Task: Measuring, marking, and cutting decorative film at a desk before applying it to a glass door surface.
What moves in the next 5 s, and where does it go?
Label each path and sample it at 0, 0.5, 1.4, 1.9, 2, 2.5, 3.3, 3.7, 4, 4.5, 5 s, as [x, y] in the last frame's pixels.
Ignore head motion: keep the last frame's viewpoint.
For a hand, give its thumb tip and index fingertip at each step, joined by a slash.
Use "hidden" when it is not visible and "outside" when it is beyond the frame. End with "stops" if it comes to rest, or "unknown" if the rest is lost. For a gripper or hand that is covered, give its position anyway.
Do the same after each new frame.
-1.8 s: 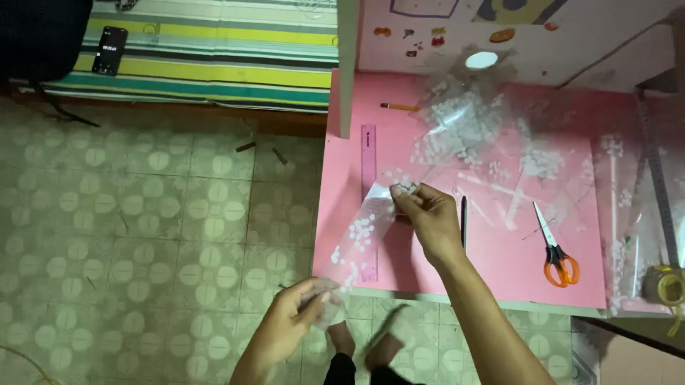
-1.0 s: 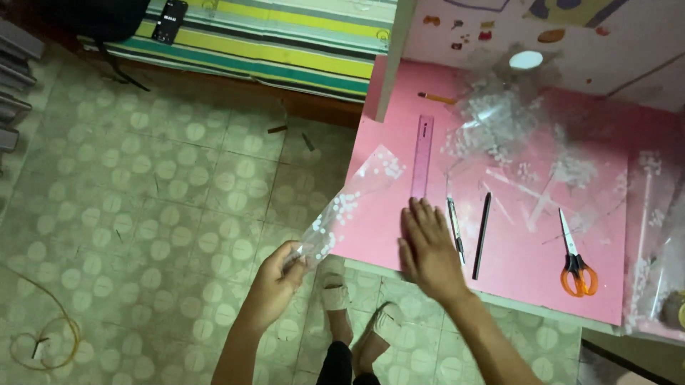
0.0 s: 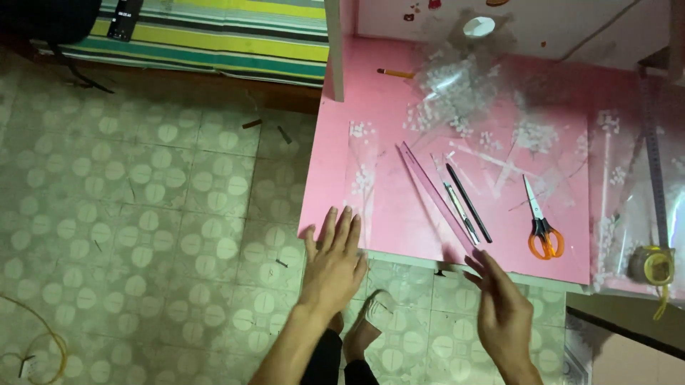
clear floral film strip: [361, 180] [370, 189] [374, 215] [348, 169] [366, 188] [373, 177] stops
pink plastic ruler: [439, 197] [457, 222] [459, 214] [436, 194] [429, 198] [385, 222] [427, 225] [427, 230] stops
left hand: [367, 255]/[358, 217] [342, 285]/[369, 235] [319, 194]/[321, 186] [332, 223]/[348, 204] [346, 243]/[369, 230] [338, 259]/[340, 244] [346, 230]/[342, 207] [346, 235]/[349, 215] [352, 228]/[349, 216] stops
right hand: [485, 284]/[481, 252] [491, 288]/[493, 268] [509, 282]/[500, 270] [484, 281]/[480, 263] [476, 279]/[478, 262] [455, 237]/[465, 221] [494, 230]/[495, 214] [493, 237]/[497, 227] [456, 241]/[473, 223] [412, 234]/[411, 221] [412, 232]/[412, 222]

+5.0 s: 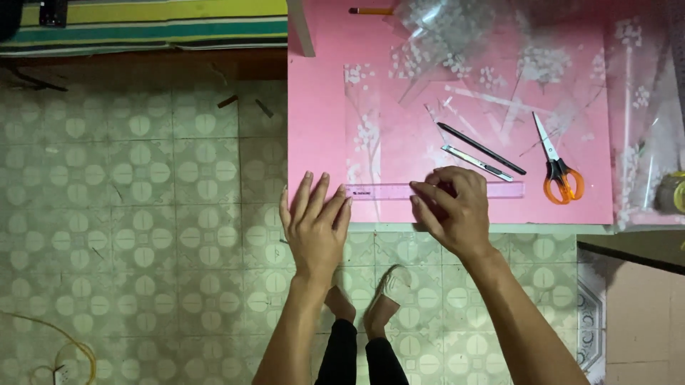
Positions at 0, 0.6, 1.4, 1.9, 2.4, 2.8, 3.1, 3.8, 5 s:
black pen: [482, 149] [482, 149] [482, 149] [482, 149] [482, 149] [474, 145] [463, 179] [433, 172] [425, 176]
left hand: [349, 198]/[346, 191] [350, 199]/[346, 191] [378, 232]/[382, 198] [385, 226]/[395, 198] [387, 224]/[393, 197] [388, 223]/[391, 198] [387, 225]/[392, 197] [388, 222]/[388, 203] [388, 221]/[388, 206]
right hand: [414, 197]/[413, 186] [415, 198]/[414, 187] [414, 198]/[414, 188] [419, 200]/[415, 189] [471, 169]/[466, 156] [480, 150]/[478, 138] [478, 150]/[469, 125] [376, 163]/[384, 181] [376, 165]/[382, 184]

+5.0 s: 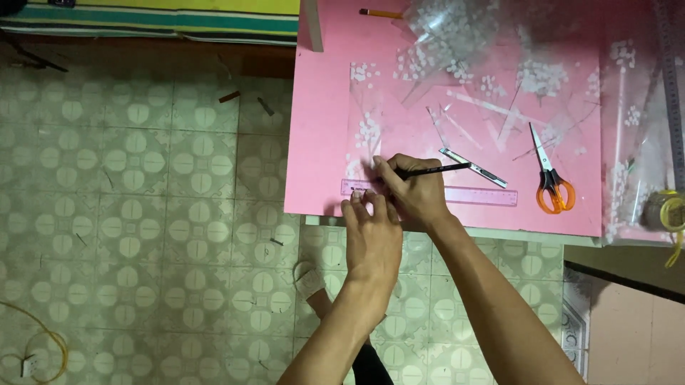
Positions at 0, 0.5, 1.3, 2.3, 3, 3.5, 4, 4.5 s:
pink plastic ruler: [428, 192] [428, 193] [429, 193] [409, 200] [362, 167] [367, 152] stops
black pen: [423, 172] [423, 173] [431, 173] [461, 255] [388, 226] [407, 182] stops
left hand: [383, 218]/[384, 203] [382, 218]/[385, 204] [383, 219]/[386, 202] [347, 190]/[354, 161] [353, 160]/[355, 147] [377, 177]/[373, 134] [370, 168]/[374, 131] [371, 166]/[374, 127]
right hand: [375, 161]/[379, 180] [377, 161]/[382, 182] [374, 161]/[377, 172] [453, 230]/[443, 222] [369, 212]/[383, 185] [380, 181]/[391, 157] [371, 188]/[388, 157] [367, 195]/[388, 159]

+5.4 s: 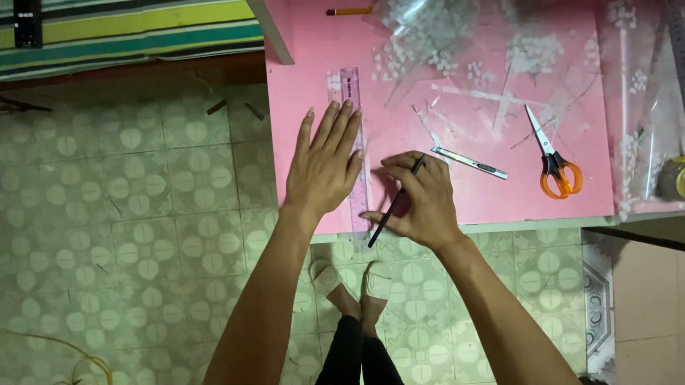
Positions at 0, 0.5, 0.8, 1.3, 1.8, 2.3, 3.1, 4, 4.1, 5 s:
pink plastic ruler: [355, 158] [356, 159] [353, 154] [351, 144] stops
black pen: [396, 201] [396, 202] [398, 202] [380, 209] [398, 188] [412, 185] [393, 187] stops
left hand: [363, 151]/[359, 112] [362, 152]/[360, 112] [359, 147]/[357, 106] [357, 135]/[355, 93] [355, 132]/[351, 90] [356, 133]/[352, 92] stops
right hand: [361, 215]/[378, 172] [363, 205]/[379, 172] [374, 191]/[382, 172] [361, 198]/[357, 168] [389, 165]/[379, 150] [405, 157]/[392, 148] [354, 204]/[374, 153] stops

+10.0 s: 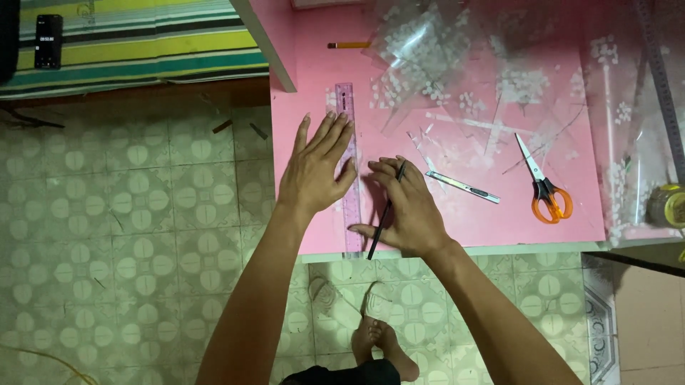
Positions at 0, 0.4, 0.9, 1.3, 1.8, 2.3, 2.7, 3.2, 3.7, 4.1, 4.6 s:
black pen: [386, 210] [386, 210] [386, 210] [386, 210] [386, 211] [386, 212] [424, 193] [410, 179] [411, 218] [406, 219] [398, 150]
left hand: [353, 159]/[355, 123] [353, 160]/[354, 122] [353, 160]/[354, 124] [354, 160]/[354, 123] [353, 162]/[353, 127] [352, 182]/[350, 130] stops
right hand: [350, 230]/[367, 177] [348, 228]/[367, 177] [348, 229]/[367, 177] [348, 228]/[367, 176] [347, 230]/[366, 177] [349, 233]/[367, 178] [399, 166]/[378, 153] [363, 168]/[365, 165] [372, 209]/[368, 202] [370, 209]/[367, 203] [359, 150]/[360, 144]

